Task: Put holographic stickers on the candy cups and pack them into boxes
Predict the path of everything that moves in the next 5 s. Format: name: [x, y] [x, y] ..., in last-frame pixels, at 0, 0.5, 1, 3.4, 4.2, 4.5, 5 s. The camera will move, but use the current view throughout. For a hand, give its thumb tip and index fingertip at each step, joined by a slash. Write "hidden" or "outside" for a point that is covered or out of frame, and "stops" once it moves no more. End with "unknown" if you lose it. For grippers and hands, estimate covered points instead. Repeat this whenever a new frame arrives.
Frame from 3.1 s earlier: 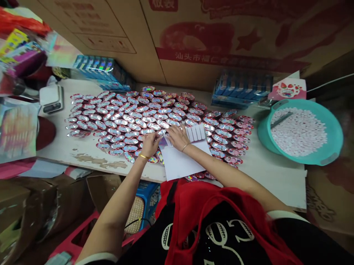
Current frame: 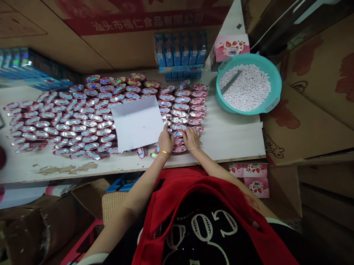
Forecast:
holographic sticker sheet: hidden hidden hidden outside outside outside [48, 213]
left hand: [171, 135]/[168, 123] [171, 140]/[169, 141] [172, 141]/[171, 143] outside outside unknown
right hand: [183, 132]/[183, 131] [184, 137]/[184, 141] [183, 139]/[184, 141] [21, 179]/[36, 177] outside unknown

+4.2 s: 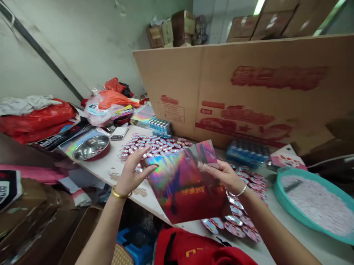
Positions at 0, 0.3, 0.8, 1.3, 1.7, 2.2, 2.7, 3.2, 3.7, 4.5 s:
holographic sticker sheet: [188, 183] [243, 214] [212, 197] [196, 186] [186, 178] [198, 178] stops
left hand: [153, 165]/[149, 147] [230, 188]/[232, 180] [217, 166]/[217, 166] [196, 151]/[190, 155] [187, 150]/[182, 149] [212, 158]/[208, 159] [218, 160]/[218, 160] [216, 171]/[215, 172] [213, 158]/[217, 154] [227, 176]/[217, 164]
right hand: [205, 167]/[202, 168] [280, 182]/[296, 155] [224, 168]/[218, 163] [207, 155]/[205, 158] [206, 158]/[209, 163] [218, 157]/[219, 162] [220, 154]/[221, 162] [219, 154]/[220, 163] [218, 154]/[219, 162] [251, 180]/[234, 184]

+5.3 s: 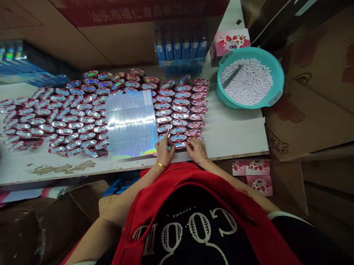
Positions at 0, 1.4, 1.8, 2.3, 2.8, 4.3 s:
holographic sticker sheet: [132, 124] [132, 124] [132, 124] [132, 128] [139, 132] [140, 130]
small holographic sticker: [169, 130] [196, 139] [197, 140] hidden hidden hidden
left hand: [174, 145]/[168, 131] [190, 138]/[189, 139] [190, 139]/[188, 135] [135, 93]/[132, 84] [135, 92]/[136, 94] [135, 110]/[134, 108]
right hand: [186, 144]/[187, 147] [203, 137]/[203, 140] [203, 138]/[200, 133] [186, 117]/[187, 108] [144, 88]/[143, 90] [150, 89]/[152, 95]

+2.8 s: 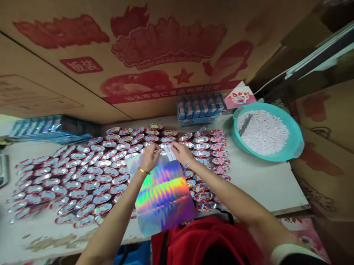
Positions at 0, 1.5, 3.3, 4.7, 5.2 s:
holographic sticker sheet: [161, 190] [162, 187] [160, 177] stops
small holographic sticker: hidden hidden [226, 151] [222, 142] hidden
left hand: [160, 150]/[160, 150] [162, 174]/[162, 171] [220, 151]/[208, 138] [218, 141]/[213, 136] [219, 131]/[213, 133]
right hand: [170, 148]/[168, 148] [174, 146]/[176, 150] [235, 150]/[226, 154] [228, 139]/[226, 135] [231, 127]/[225, 131]

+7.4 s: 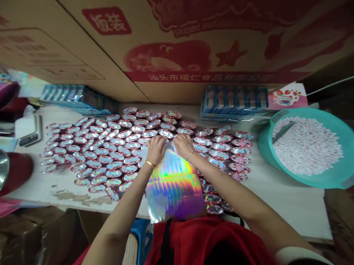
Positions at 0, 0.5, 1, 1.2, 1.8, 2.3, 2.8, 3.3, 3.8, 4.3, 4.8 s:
holographic sticker sheet: [173, 180] [173, 183] [174, 184] [174, 183] [171, 170] [171, 170] [171, 170] [171, 170] [171, 170] [177, 176] [174, 180]
small holographic sticker: hidden hidden hidden hidden [203, 168] [245, 167] [248, 167] hidden hidden hidden hidden
left hand: [168, 144]/[168, 141] [171, 161]/[173, 159] [168, 148]/[171, 139] [168, 158]/[171, 147] [197, 167]/[179, 151] [237, 164]/[230, 147] [242, 163]/[239, 154] [240, 141]/[238, 144] [237, 139]/[237, 139] [177, 141]/[175, 135] [158, 148]/[157, 147]
right hand: [174, 141]/[173, 143] [175, 141]/[175, 144] [175, 141]/[176, 144] [175, 141]/[175, 144] [213, 167]/[210, 171] [253, 167]/[251, 172] [259, 165]/[257, 160] [258, 143]/[254, 149] [253, 139]/[250, 136] [231, 147]/[229, 138] [164, 146]/[164, 145]

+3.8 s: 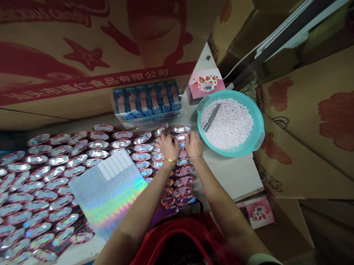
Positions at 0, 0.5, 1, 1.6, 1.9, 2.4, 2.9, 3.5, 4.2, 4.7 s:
holographic sticker sheet: [110, 195] [122, 202] [126, 204] [122, 209] [124, 207] [124, 207] [122, 208] [114, 193] stops
small holographic sticker: hidden hidden hidden hidden hidden hidden hidden [134, 192] [188, 164] hidden
small holographic sticker: hidden hidden hidden hidden hidden hidden hidden [102, 175] [157, 161] [185, 154]
left hand: [175, 138]/[175, 139] [103, 167]/[101, 159] [91, 179]/[91, 177] [94, 184]/[99, 175] [100, 192]/[102, 186] [91, 182]/[86, 169] [90, 200]/[80, 189] [126, 195]/[109, 181] [179, 163]/[167, 149] [179, 156]/[172, 142]
right hand: [188, 135]/[187, 131] [164, 152]/[163, 142] [96, 175]/[97, 173] [95, 173]/[103, 174] [101, 170]/[106, 172] [100, 170]/[107, 171] [102, 170]/[108, 171] [142, 189]/[148, 187] [198, 157]/[194, 159] [192, 152]/[192, 156]

